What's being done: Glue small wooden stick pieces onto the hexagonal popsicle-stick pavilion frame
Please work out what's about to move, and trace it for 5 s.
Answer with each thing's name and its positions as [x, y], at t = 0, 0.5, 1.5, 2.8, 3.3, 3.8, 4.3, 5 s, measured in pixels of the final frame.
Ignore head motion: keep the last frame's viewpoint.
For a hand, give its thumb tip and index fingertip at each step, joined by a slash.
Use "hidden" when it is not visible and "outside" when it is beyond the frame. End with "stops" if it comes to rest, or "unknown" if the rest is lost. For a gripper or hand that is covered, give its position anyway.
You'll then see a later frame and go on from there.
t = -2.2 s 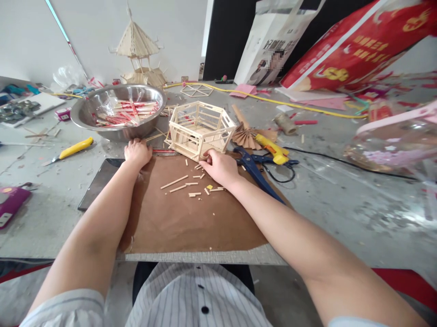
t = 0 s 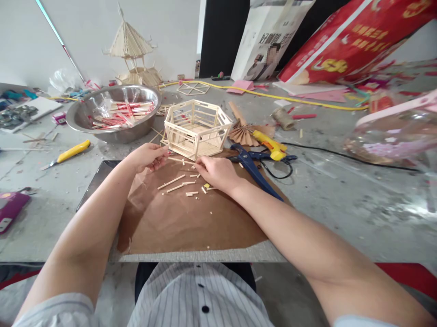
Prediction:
left hand: [172, 148]/[169, 159] [184, 159]/[184, 165] [175, 154]/[179, 156] [177, 153]/[180, 154] stops

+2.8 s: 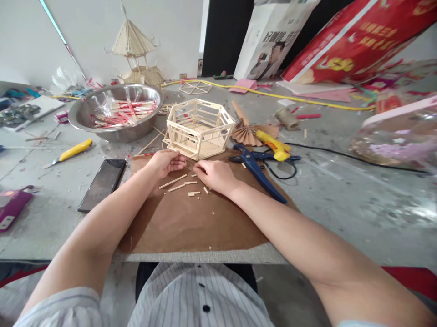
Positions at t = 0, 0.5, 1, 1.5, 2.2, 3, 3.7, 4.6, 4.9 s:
yellow hot glue gun: [274, 144] [274, 144] [274, 144] [274, 144] [274, 144] [274, 144] [292, 114] [254, 123] [242, 133]
thin wooden stick: [186, 161] [186, 161] [186, 161] [186, 161] [186, 161] [184, 163] [186, 151] stops
left hand: [178, 152]/[182, 154] [179, 153]/[181, 154] [179, 153]/[181, 154] [180, 153]/[180, 153] [178, 151]/[179, 153] [185, 156]/[181, 159] [192, 153]/[187, 155] [188, 151]/[183, 154] [189, 151]/[185, 155]
right hand: [196, 169]/[195, 170] [195, 168]/[195, 171] [195, 169]/[195, 171] [195, 169]/[195, 171] [195, 169]/[195, 171] [266, 124]/[271, 132] [273, 134]/[285, 125] [237, 140]/[236, 139] [227, 143]/[230, 146]

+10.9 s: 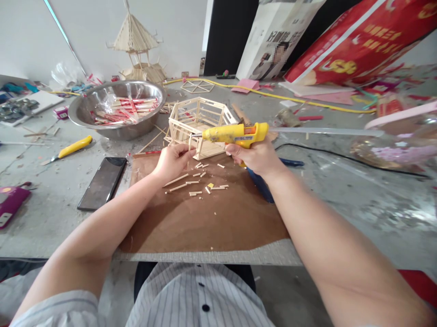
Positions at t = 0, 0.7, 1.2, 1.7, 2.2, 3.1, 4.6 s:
yellow hot glue gun: [239, 134] [240, 133] [228, 142] [225, 145] stops
thin wooden stick: [189, 147] [185, 143] [173, 138] stops
left hand: [195, 152]/[194, 158] [193, 143]/[187, 158] [181, 132]/[177, 143] [180, 132]/[180, 142] [181, 132]/[177, 141] [179, 130]/[177, 138] [179, 133]/[180, 135]
right hand: [223, 146]/[231, 151] [224, 146]/[233, 148] [218, 155]/[223, 156] [214, 159]/[219, 156] [214, 160]/[218, 155] stops

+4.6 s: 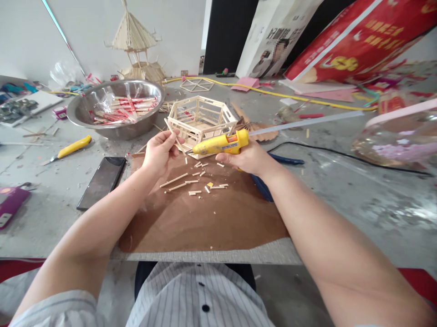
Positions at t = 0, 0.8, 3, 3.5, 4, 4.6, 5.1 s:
yellow hot glue gun: [224, 144] [224, 144] hidden [268, 140] [265, 135] [272, 142] [272, 142]
thin wooden stick: [173, 135] [174, 137] [180, 153] [181, 155] [178, 153] [177, 150] [177, 149]
left hand: [178, 132]/[179, 134] [179, 132]/[173, 140] [183, 149]/[180, 155] [182, 151]/[182, 156] [180, 149]/[179, 153] [179, 147]/[179, 151] [179, 146]/[179, 150]

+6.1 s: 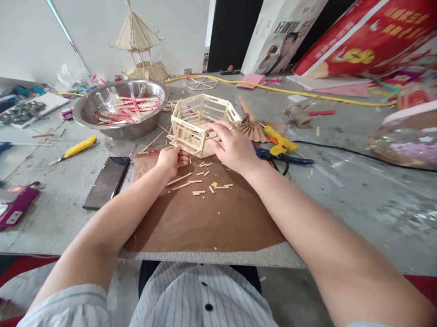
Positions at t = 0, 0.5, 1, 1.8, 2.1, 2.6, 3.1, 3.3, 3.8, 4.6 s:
left hand: [179, 146]/[184, 149] [180, 146]/[184, 150] [181, 147]/[184, 150] [181, 148]/[184, 150] [181, 148]/[185, 150] [182, 145]/[184, 154] [181, 179]/[183, 177] [178, 179]/[179, 179] [175, 134]/[175, 133] [175, 140]/[178, 139]
right hand: [212, 141]/[205, 126] [213, 144]/[207, 124] [213, 146]/[207, 125] [213, 146]/[207, 124] [213, 145]/[206, 124] [218, 141]/[209, 123] [222, 139]/[211, 123] [227, 139]/[216, 126] [233, 136]/[227, 133] [247, 131]/[239, 116]

